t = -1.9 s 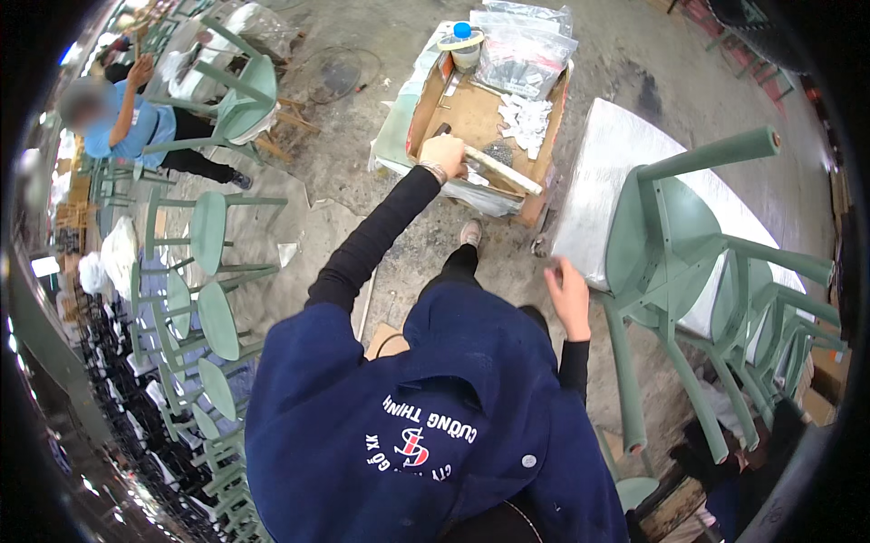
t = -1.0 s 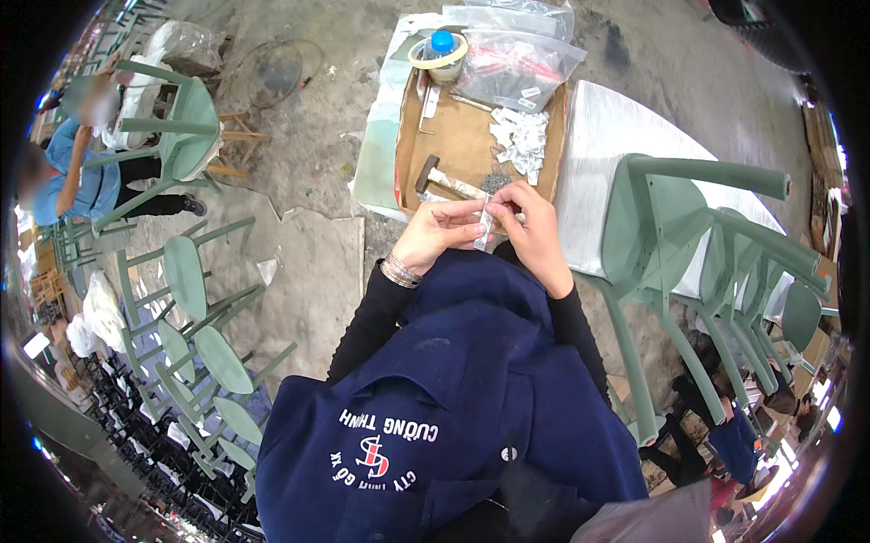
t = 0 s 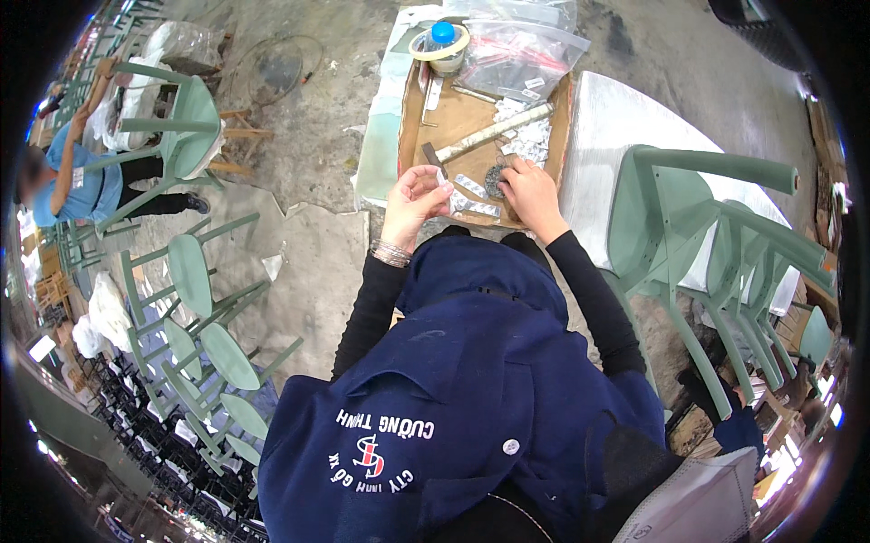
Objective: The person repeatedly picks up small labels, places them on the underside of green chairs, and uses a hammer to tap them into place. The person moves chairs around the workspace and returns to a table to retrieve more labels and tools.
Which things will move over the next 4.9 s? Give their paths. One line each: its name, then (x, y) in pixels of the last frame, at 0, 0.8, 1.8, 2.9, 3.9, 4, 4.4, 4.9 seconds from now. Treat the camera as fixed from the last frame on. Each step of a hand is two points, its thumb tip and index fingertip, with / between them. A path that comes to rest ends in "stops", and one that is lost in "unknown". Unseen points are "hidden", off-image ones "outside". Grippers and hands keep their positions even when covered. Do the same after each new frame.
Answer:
hammer with pale wrapped handle: (483, 136) (483, 136) (483, 136) (626, 234) (683, 309) (672, 311) (662, 310) (658, 292)
small silver label plate: (443, 187) (475, 203) (461, 199) (616, 247) (674, 268) stops
left hand: (446, 188)/(437, 170) (479, 195)/(476, 184) (443, 168)/(440, 169) (608, 252)/(608, 244) (664, 259)/(670, 257) stops
right hand: (504, 187)/(508, 181) (490, 184)/(492, 177) (476, 202)/(476, 196) (627, 259)/(623, 247) (666, 305)/(666, 309) (654, 306)/(656, 310) (648, 305)/(651, 309) (643, 298)/(641, 304)

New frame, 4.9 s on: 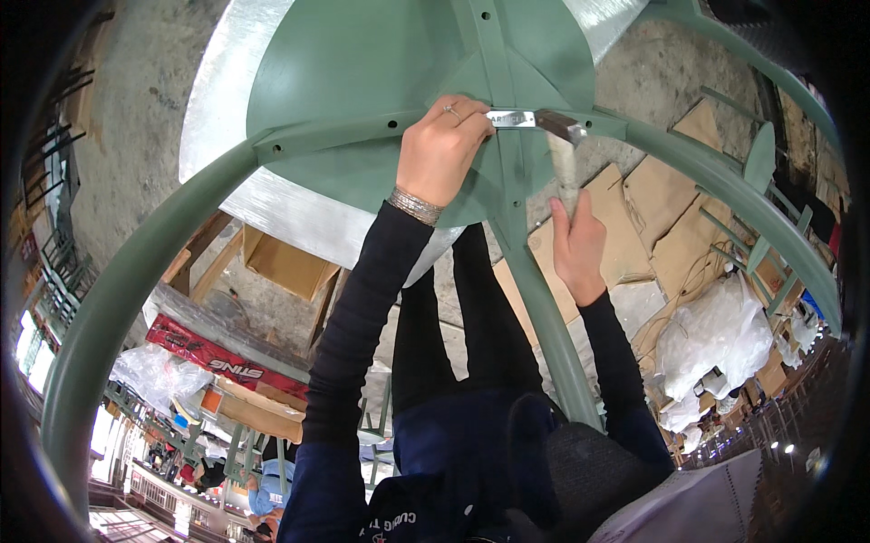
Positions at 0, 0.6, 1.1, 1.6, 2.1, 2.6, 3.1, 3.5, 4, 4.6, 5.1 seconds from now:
hammer with pale wrapped handle: (563, 160) (524, 159) (598, 251) (578, 156) (675, 325) (582, 160) (580, 298) (268, 425) stops
left hand: (487, 130)/(485, 125) (481, 128)/(476, 104) (469, 143)/(434, 83) (473, 138)/(433, 76) (506, 323)/(491, 281) (396, 364)/(388, 351) (429, 401)/(418, 382) (445, 526)/(467, 511) (582, 423)/(582, 398) (719, 218)/(702, 182) (780, 66)/(769, 55)
right hand: (550, 203)/(564, 203) (524, 202)/(540, 188) (529, 208)/(544, 196) (564, 190)/(571, 195) (652, 329)/(670, 315) (562, 181)/(571, 180) (573, 306)/(584, 290) (323, 442)/(285, 440) (557, 298)/(564, 288) (760, 149)/(751, 129) unknown

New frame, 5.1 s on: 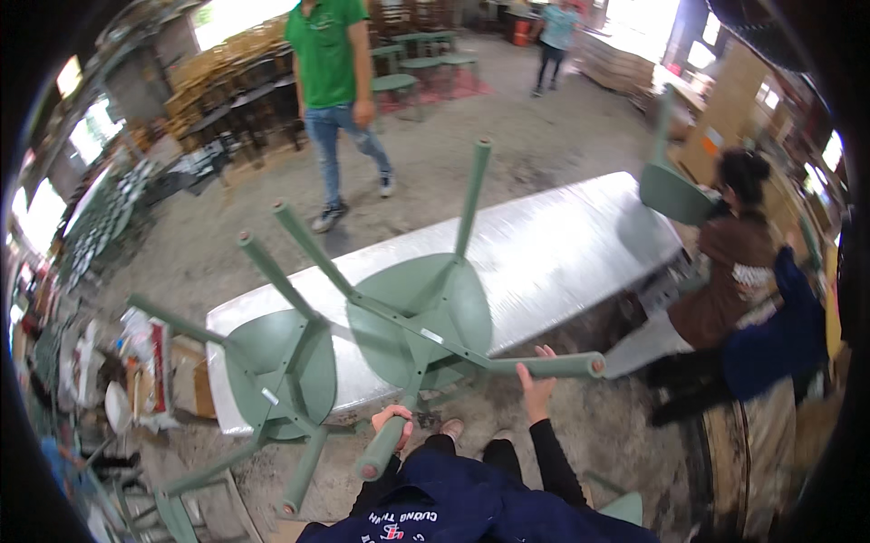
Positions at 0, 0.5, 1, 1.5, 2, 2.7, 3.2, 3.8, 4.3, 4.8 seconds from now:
small silver label plate: (269, 396) (269, 396) (269, 396) (269, 396) (269, 396) (418, 334) hidden hidden hidden hidden
green chair: (280, 376) (280, 376) (280, 376) (280, 376) (290, 386) (403, 324) (352, 363) stops
green chair: (420, 323) (542, 310) (572, 271) (536, 273) stops
green chair: (172, 513) (172, 513) (172, 513) (172, 513) (172, 513) (172, 513) (172, 513) (172, 513) (172, 513) (216, 508)
left hand: (411, 421)/(407, 414) (522, 418)/(511, 415) (597, 351)/(591, 332) (418, 457)/(414, 456) (288, 497)/(278, 504) (385, 401)/(381, 401) (350, 474)/(342, 471) (255, 542)/outside (169, 534)/(173, 536) (140, 517)/(131, 514)
right hand: (520, 365)/(547, 348) (613, 337)/(617, 339) (644, 288)/(646, 291) (433, 443)/(423, 423) (323, 433)/(326, 427) (500, 356)/(503, 347) (382, 436)/(385, 435) (280, 487)/(286, 486) (198, 496)/(203, 495) outside

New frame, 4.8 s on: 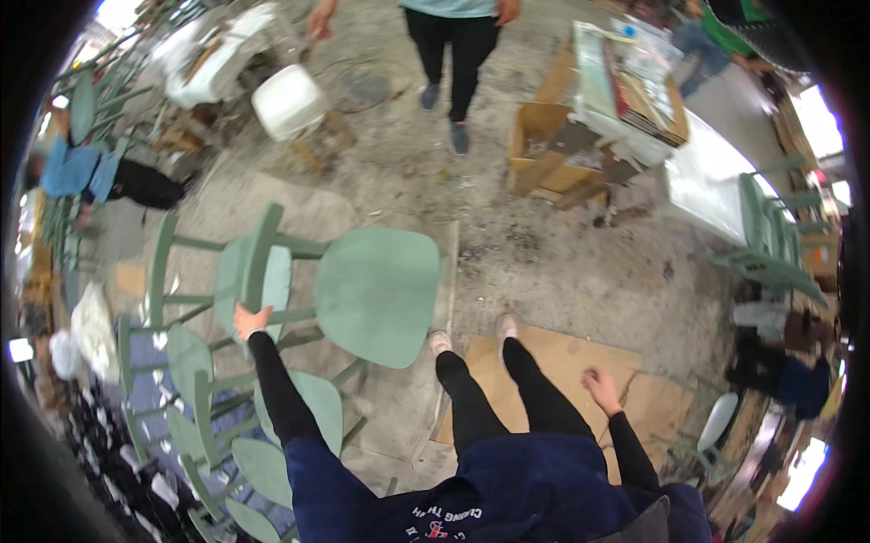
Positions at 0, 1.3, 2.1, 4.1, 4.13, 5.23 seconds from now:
small silver label plate: hidden hidden hidden (673, 128) (672, 127) (655, 138)
green chair: (370, 296) (663, 412) (758, 228) (700, 182) stops
left hand: (269, 309)/(237, 304) (674, 314)/(677, 334) (804, 292)/(804, 286) (677, 140)/(667, 119) (676, 138)/(666, 119) (653, 129)/(645, 126)
right hand: (585, 376)/(584, 373) (669, 529)/(657, 518) (721, 318)/(719, 317) (679, 128)/(678, 122) (678, 127)/(677, 121) (648, 133)/(648, 130)

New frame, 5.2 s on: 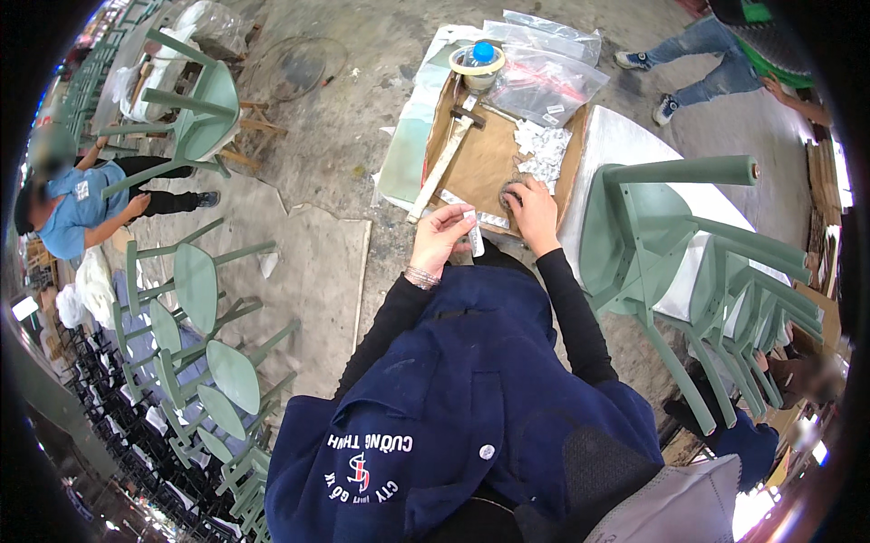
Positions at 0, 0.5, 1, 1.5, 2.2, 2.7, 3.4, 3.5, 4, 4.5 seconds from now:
small silver label plate: (474, 233) (485, 232) (476, 223) (465, 208) (475, 186) (484, 191) (464, 175) (461, 176) (450, 184) (434, 192)
left hand: (471, 221)/(469, 209) (480, 225)/(478, 207) (462, 214)/(463, 209) (454, 208)/(452, 202) (460, 191)/(455, 184) (474, 194)/(471, 188) (452, 175)/(451, 167) (448, 175)/(449, 167) (432, 175)/(434, 166) (415, 184)/(415, 177)
right hand: (510, 198)/(513, 192) (487, 219)/(486, 217) (516, 196)/(520, 193) (517, 194)/(517, 190) (503, 198)/(497, 192) (517, 198)/(515, 193) (482, 193)/(480, 187) (479, 194)/(478, 187) (465, 200)/(467, 191) (451, 206)/(452, 198)

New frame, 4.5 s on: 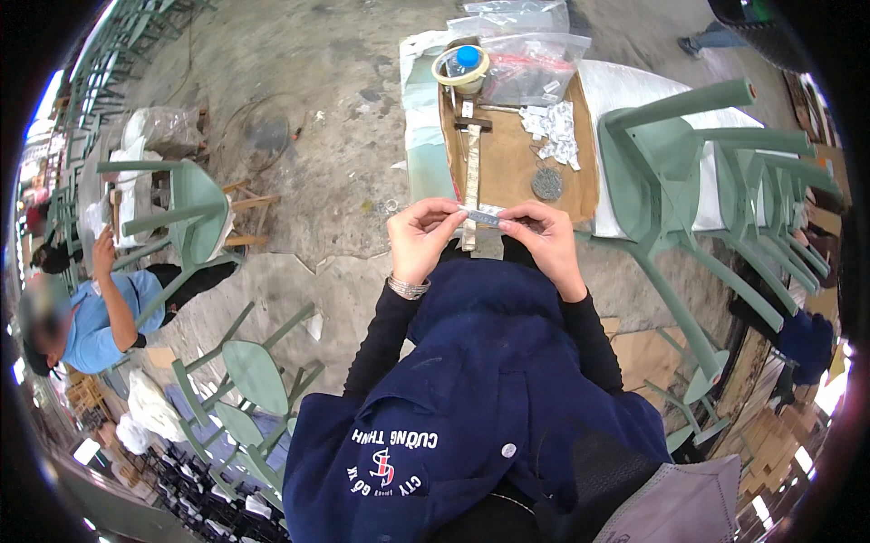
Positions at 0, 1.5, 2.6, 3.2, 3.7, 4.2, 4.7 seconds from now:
hammer with pale wrapped handle: (472, 174) (724, 289) (693, 260) (674, 239) (696, 289) (667, 245) (688, 267)
small silver label plate: (483, 216) (685, 228) (679, 221) stops
left hand: (460, 214)/(457, 207) (669, 227)/(670, 222) (666, 219)/(669, 216) (665, 219)/(672, 209) (661, 220)/(672, 193) (658, 220)/(664, 184) (664, 216)/(659, 193)
right hand: (504, 222)/(500, 214) (700, 300)/(701, 300) (670, 256)/(673, 261) (656, 253)/(658, 257) (667, 265)/(669, 265) (649, 255)/(651, 262) (663, 260)/(663, 264)

